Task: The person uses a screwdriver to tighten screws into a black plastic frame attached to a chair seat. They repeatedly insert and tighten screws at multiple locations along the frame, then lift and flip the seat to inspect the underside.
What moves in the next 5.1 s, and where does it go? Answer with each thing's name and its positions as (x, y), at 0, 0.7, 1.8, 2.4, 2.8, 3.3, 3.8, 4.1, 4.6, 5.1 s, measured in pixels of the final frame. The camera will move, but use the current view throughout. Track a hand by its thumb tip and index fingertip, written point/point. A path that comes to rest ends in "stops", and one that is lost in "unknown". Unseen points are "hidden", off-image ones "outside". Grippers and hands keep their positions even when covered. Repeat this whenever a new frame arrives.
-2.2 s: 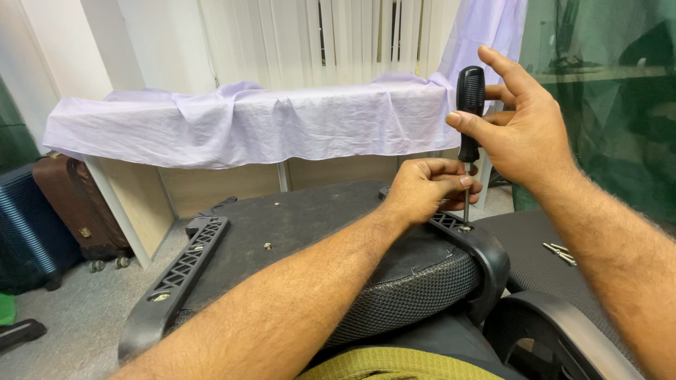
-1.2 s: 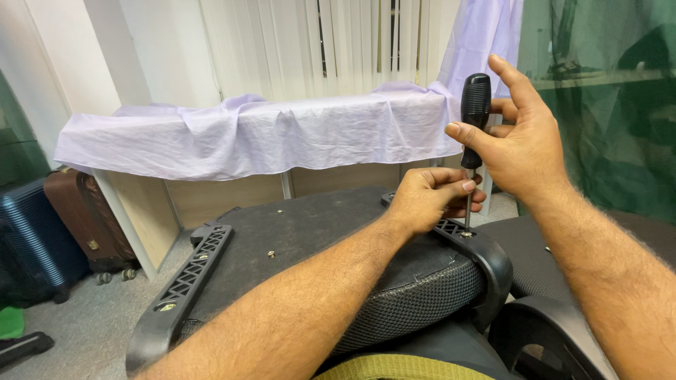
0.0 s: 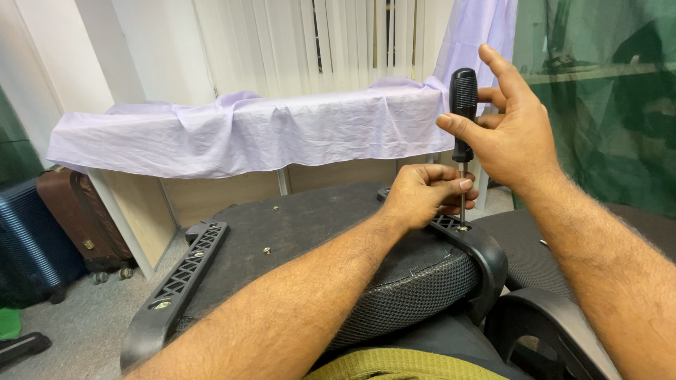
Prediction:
right hand: (445, 120)/(486, 50) (450, 120)/(484, 55) (454, 117)/(478, 58) (459, 114)/(479, 58) (452, 123)/(482, 55) (447, 125)/(481, 57) (454, 119)/(477, 63) (451, 121)/(473, 59) (446, 133)/(479, 58) (445, 127)/(486, 54)

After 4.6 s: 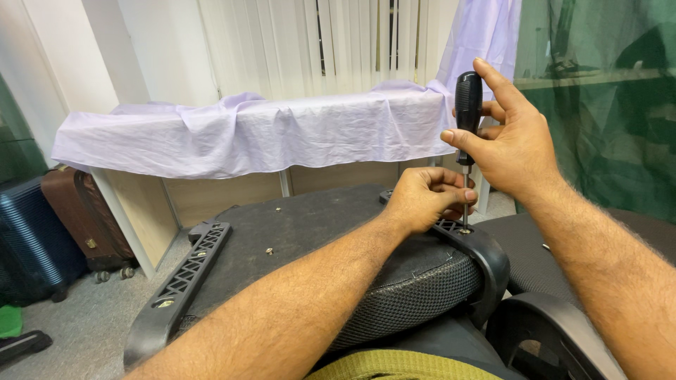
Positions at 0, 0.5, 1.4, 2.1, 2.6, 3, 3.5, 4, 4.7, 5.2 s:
right hand: (451, 137)/(485, 62) (450, 131)/(492, 59) (454, 127)/(478, 66) (454, 128)/(484, 67) (452, 127)/(475, 65) (446, 134)/(484, 67) (455, 124)/(480, 70) (454, 127)/(482, 68) (458, 124)/(486, 65) (461, 125)/(488, 67)

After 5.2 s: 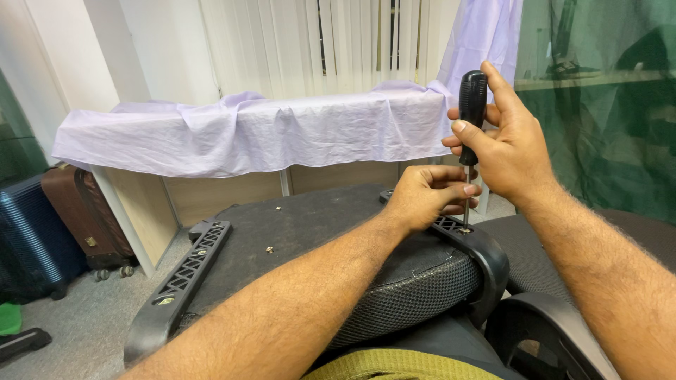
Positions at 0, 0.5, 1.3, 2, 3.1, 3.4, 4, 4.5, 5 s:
right hand: (463, 125)/(490, 67) (455, 129)/(492, 62) (458, 128)/(489, 63) (458, 123)/(495, 58) (450, 136)/(495, 64) (460, 128)/(496, 65) (460, 124)/(495, 66) (450, 133)/(493, 62) (449, 136)/(497, 63)

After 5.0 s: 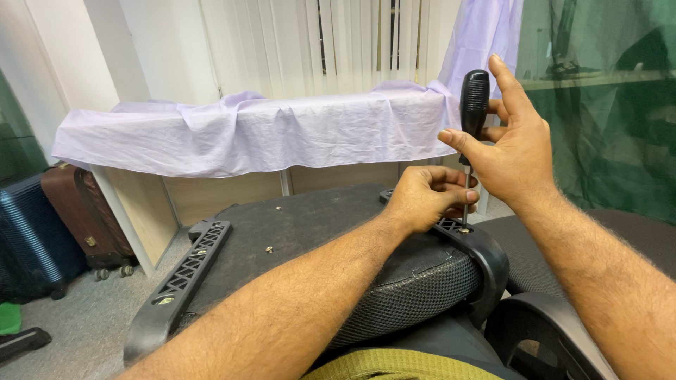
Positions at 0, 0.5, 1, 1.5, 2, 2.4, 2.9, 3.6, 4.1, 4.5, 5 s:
black-handled screwdriver: (469, 147) (469, 147) (464, 150) (464, 148) (464, 147) (465, 147) (460, 150) (413, 153) (418, 155) stops
left hand: (473, 193)/(469, 186) (475, 194)/(475, 185) (472, 189)/(469, 181) (473, 191)/(465, 188) (471, 187)/(471, 186) (471, 187)/(476, 181) (473, 184)/(467, 185) (429, 161)/(432, 172) (434, 169)/(437, 179) stops
right hand: (450, 135)/(498, 62) (460, 124)/(493, 65) (454, 133)/(483, 68) (448, 139)/(484, 65) (456, 127)/(491, 68) (458, 129)/(486, 69) (450, 135)/(478, 78) (456, 229)/(470, 233) (454, 236)/(471, 236) (453, 235)/(473, 236) (452, 223)/(469, 232)

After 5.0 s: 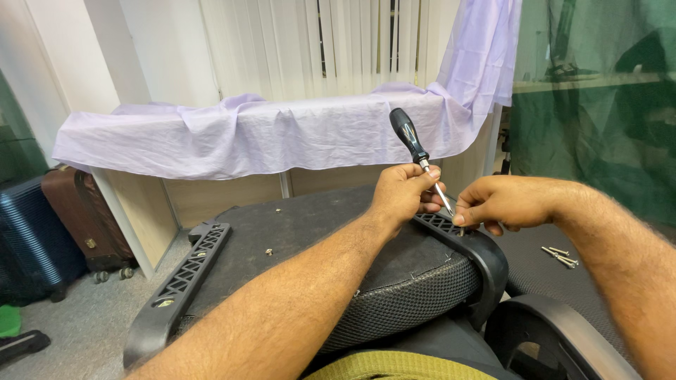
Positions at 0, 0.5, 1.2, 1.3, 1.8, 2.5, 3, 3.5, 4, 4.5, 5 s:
black-handled screwdriver: (420, 156) (421, 157) (421, 160) (421, 160) (429, 159) (438, 159) (409, 144) (326, 140) (217, 222) (175, 236) (283, 128)
black chair seat with plastic armrests: (319, 264) (319, 264) (319, 264) (319, 264) (319, 264) (319, 264) (319, 264) (339, 261) (322, 263) (317, 270) (314, 277)
silver screw: (462, 229) (494, 225) (643, 305) (641, 305) (641, 303) (633, 297) hidden hidden hidden hidden hidden
left hand: (436, 171)/(440, 179) (437, 172)/(441, 181) (436, 174)/(440, 181) (436, 176)/(440, 180) (444, 175)/(446, 184) (453, 174)/(456, 179) (423, 163)/(428, 163) (320, 152)/(330, 158) (206, 237)/(210, 249) (158, 251)/(165, 274) (274, 145)/(285, 156)
right hand: (452, 223)/(469, 231) (495, 225)/(494, 219) (649, 307)/(642, 297) (648, 306)/(641, 298) (649, 311)/(640, 294) (641, 297)/(639, 279) (484, 214)/(476, 223) (474, 231)/(456, 223) (481, 241)/(460, 243) (491, 253)/(481, 266) (442, 230)/(446, 213)

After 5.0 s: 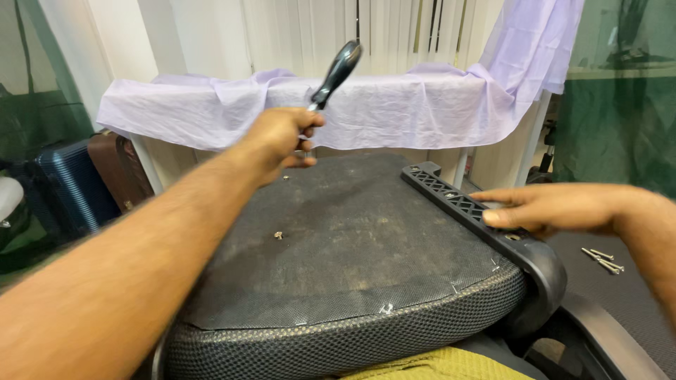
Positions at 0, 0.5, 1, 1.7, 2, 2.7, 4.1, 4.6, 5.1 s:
black-handled screwdriver: (320, 98) (450, 105) (461, 117) stops
black chair seat with plastic armrests: (340, 251) (339, 237) stops
left hand: (309, 115)/(320, 127) (462, 134)/(466, 139) (463, 158)/(466, 152) (463, 158)/(466, 152) (459, 160)/(462, 154) (462, 143)/(466, 145) (457, 137)/(464, 140) (460, 139)/(464, 145) (461, 134)/(464, 131)
right hand: (479, 215)/(482, 198) (440, 93)/(442, 76) (458, 101)/(449, 96) (460, 100)/(450, 98) (446, 108)/(455, 99) (450, 94)/(466, 73) (454, 77)/(480, 52) (465, 73)/(458, 66) (456, 80)/(475, 51)

